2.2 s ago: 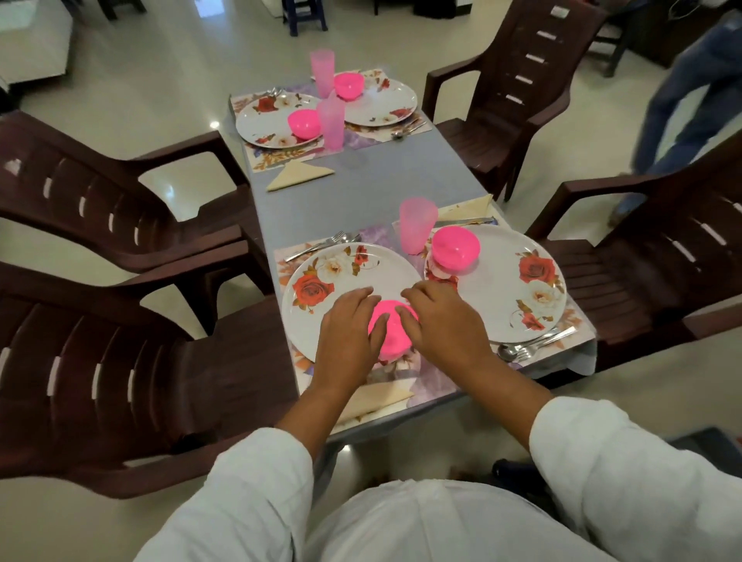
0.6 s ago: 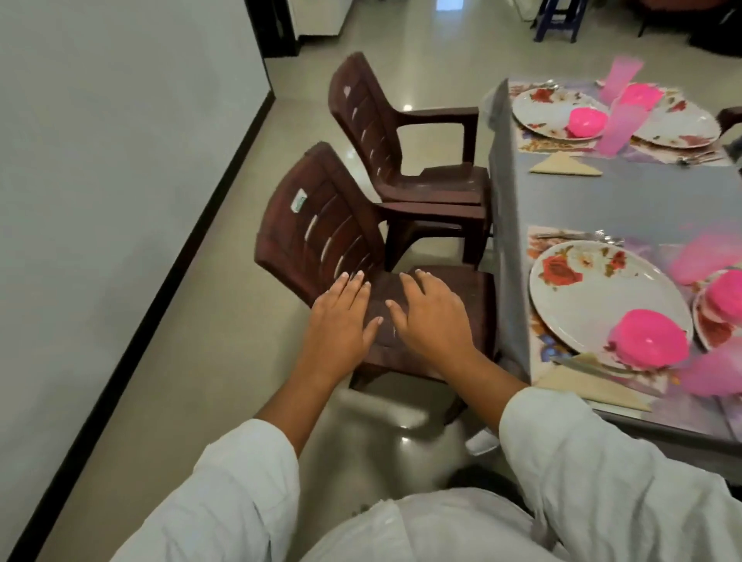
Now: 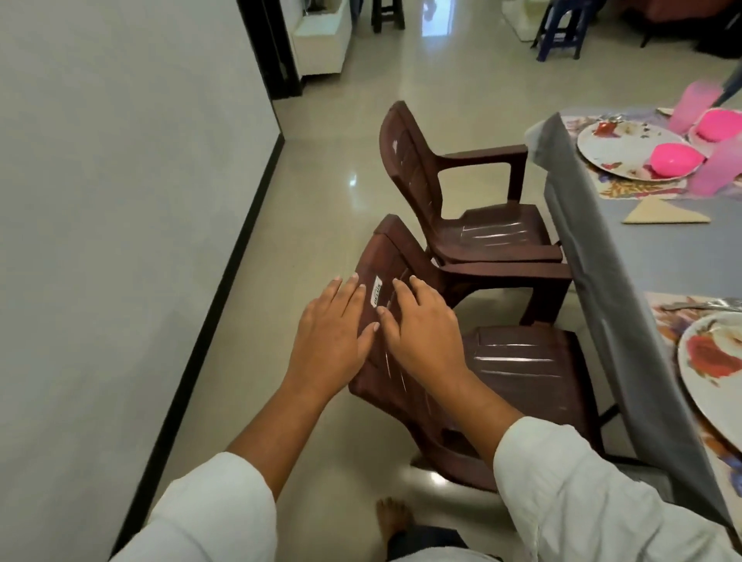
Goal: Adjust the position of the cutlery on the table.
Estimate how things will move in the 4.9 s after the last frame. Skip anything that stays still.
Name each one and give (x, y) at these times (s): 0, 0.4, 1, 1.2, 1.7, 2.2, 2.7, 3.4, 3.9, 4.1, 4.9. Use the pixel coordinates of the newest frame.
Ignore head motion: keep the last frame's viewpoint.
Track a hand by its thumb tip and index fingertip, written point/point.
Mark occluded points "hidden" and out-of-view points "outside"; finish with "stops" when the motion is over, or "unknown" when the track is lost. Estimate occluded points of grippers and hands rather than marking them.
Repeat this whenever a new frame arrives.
left hand: (374, 321)/(360, 283) (342, 248)/(341, 223) (325, 184)/(335, 166) (347, 160)/(358, 143) (401, 93)/(415, 85) (433, 57)/(450, 51) (491, 64)/(510, 61) (579, 102)/(598, 105) (597, 119)/(605, 123) (599, 119)/(605, 124) (604, 119)/(608, 123)
right hand: (384, 308)/(399, 281) (356, 246)/(376, 228) (329, 187)/(354, 176) (354, 163)/(377, 154) (406, 90)/(427, 90) (437, 63)/(457, 65) (502, 73)/(519, 80) (572, 109)/(582, 113) (565, 124)/(582, 127) stops

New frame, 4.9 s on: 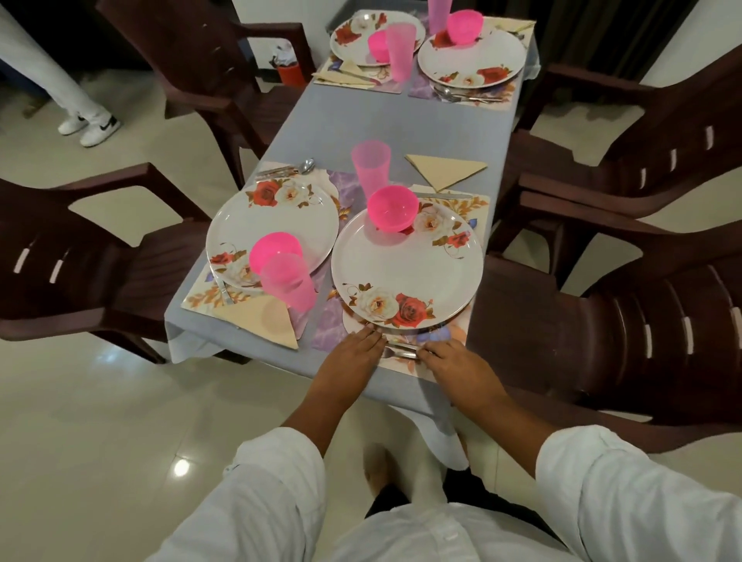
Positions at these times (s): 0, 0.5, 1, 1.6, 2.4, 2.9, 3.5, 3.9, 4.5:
steel table knife: (221, 289) (221, 289) (221, 289) (224, 297) (228, 308) (234, 311) (242, 314) (241, 308) (240, 302)
cream triangular folded napkin: (264, 320) (264, 320) (264, 320) (264, 320) (252, 314) (275, 320) (283, 324) (285, 323) (277, 323)
left hand: (364, 377)/(378, 347) (356, 348)/(362, 328) (377, 284)/(377, 263) (198, 260)/(206, 256) (206, 318)/(217, 305) (207, 320)/(219, 305) (212, 335)/(225, 316) (218, 318)/(230, 301) (223, 316)/(225, 303)
right hand: (446, 386)/(424, 360) (398, 343)/(398, 325) (410, 272)/(418, 254) (233, 263)/(229, 248) (268, 355)/(262, 333) (282, 348)/(282, 322) (286, 362)/(283, 332) (285, 362)/(284, 331) (260, 341)/(265, 323)

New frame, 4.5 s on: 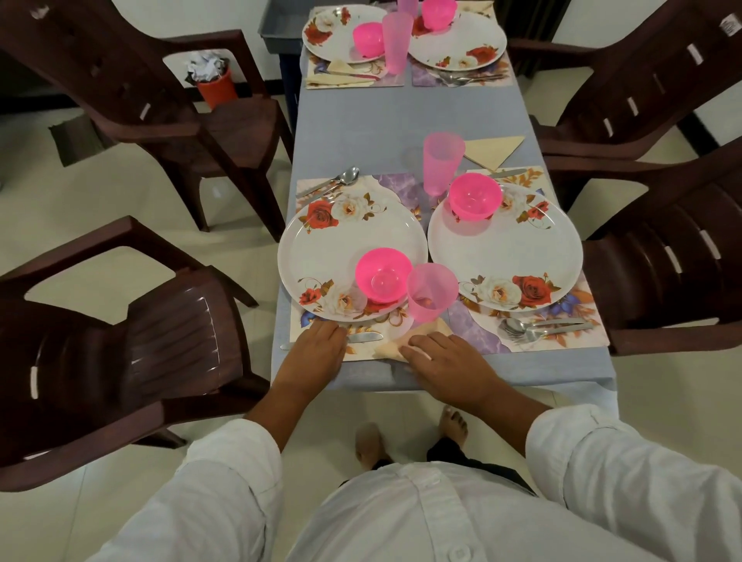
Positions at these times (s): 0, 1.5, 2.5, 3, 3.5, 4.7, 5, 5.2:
steel table knife: (351, 337) (330, 342) stops
steel spoon and fork pair: (328, 184) (335, 182) (344, 191) (340, 183) (334, 186) stops
cream triangular folded napkin: (408, 344) (429, 353) (429, 353) (429, 353) (429, 353) (429, 353) (429, 353) (422, 349)
left hand: (340, 358)/(340, 342) (317, 186)/(314, 194) (329, 184)/(336, 183) (321, 176)/(326, 174) (345, 190)/(346, 180) (378, 295)/(369, 270) (381, 335)/(380, 318) (387, 358)/(383, 340)
right hand: (412, 368)/(407, 348) (363, 183)/(357, 178) (361, 186)/(356, 184) (367, 162)/(370, 153) (399, 170)/(404, 172) (446, 257)/(456, 236) (475, 306)/(472, 305) (453, 350)/(457, 342)

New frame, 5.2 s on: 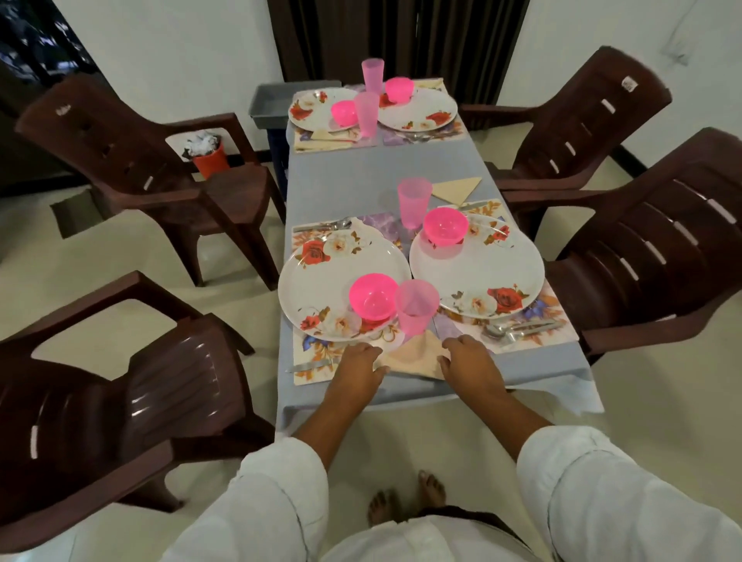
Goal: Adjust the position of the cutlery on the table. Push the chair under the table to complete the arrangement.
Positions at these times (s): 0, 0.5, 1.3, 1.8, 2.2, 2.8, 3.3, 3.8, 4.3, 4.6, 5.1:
brown plastic armchair: (116, 400) (116, 400) (116, 400) (116, 400) (116, 400) (116, 400) (116, 400) (116, 400) (111, 422) (118, 418) (109, 418)
left hand: (384, 366)/(379, 352) (386, 369)/(383, 369) (390, 348)/(376, 328) (453, 338)/(421, 283) (521, 348)/(486, 291) (523, 373)/(473, 329) (319, 465)/(276, 427) (77, 521)/(36, 497) outside outside outside
right hand: (442, 353)/(446, 347) (449, 368)/(439, 356) (439, 339)/(450, 321) (465, 320)/(481, 282) (535, 327)/(541, 282) (525, 356)/(522, 321) (332, 448)/(340, 406) (120, 473)/(157, 463) (99, 417)/(138, 423) (76, 410)/(114, 422) outside

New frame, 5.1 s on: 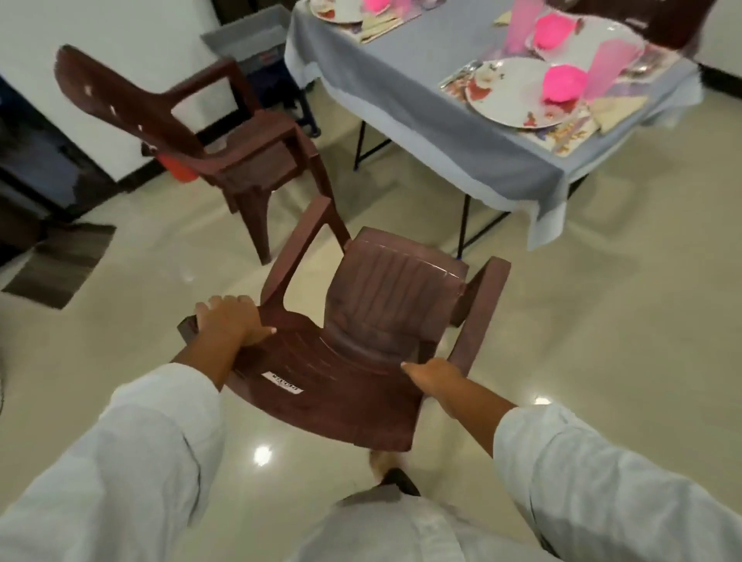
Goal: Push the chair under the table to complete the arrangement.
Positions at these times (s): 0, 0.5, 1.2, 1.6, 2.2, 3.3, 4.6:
brown plastic armchair: (359, 342) (364, 328) (361, 256) (373, 221) (357, 201) (349, 190) (349, 190)
brown plastic armchair: (209, 151) (209, 151) (209, 151) (209, 151) (209, 151) (201, 145) (243, 133)
left hand: (277, 327)/(242, 308) (249, 321)/(223, 319) (259, 193)/(244, 191) (281, 156)/(271, 152) (279, 138)/(271, 141) (100, 81)/(96, 69) (137, 52)/(132, 53)
right hand: (403, 361)/(428, 371) (380, 390)/(384, 390) (364, 283)/(371, 280) (379, 234)/(383, 238) (352, 212)/(356, 220) (120, 107)/(139, 129) (177, 99)/(173, 99)

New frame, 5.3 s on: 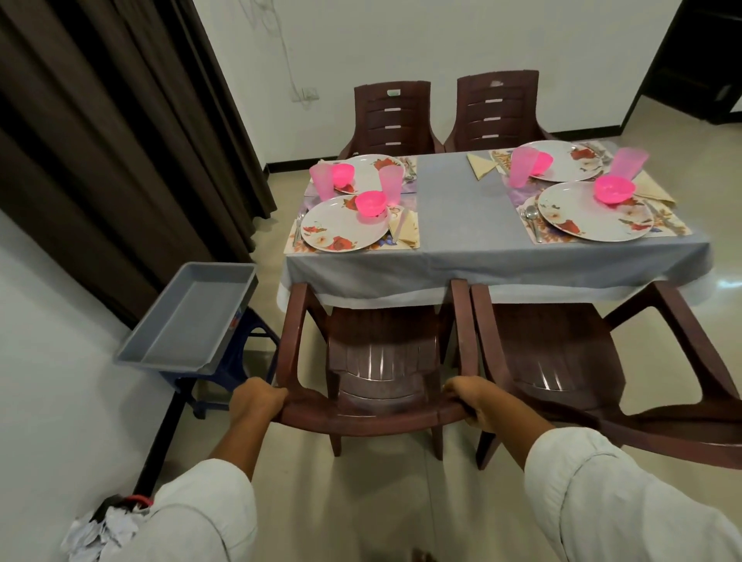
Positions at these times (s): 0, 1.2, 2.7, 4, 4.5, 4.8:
left hand: (283, 393)/(267, 403) (519, 409)/(488, 367) outside/(689, 270) (663, 130)/(620, 133) (622, 109)/(594, 114) (612, 105)/(584, 111)
right hand: (448, 392)/(443, 401) (555, 415)/(563, 386) outside (657, 122)/(636, 114) (612, 107)/(588, 105) (599, 108)/(574, 107)

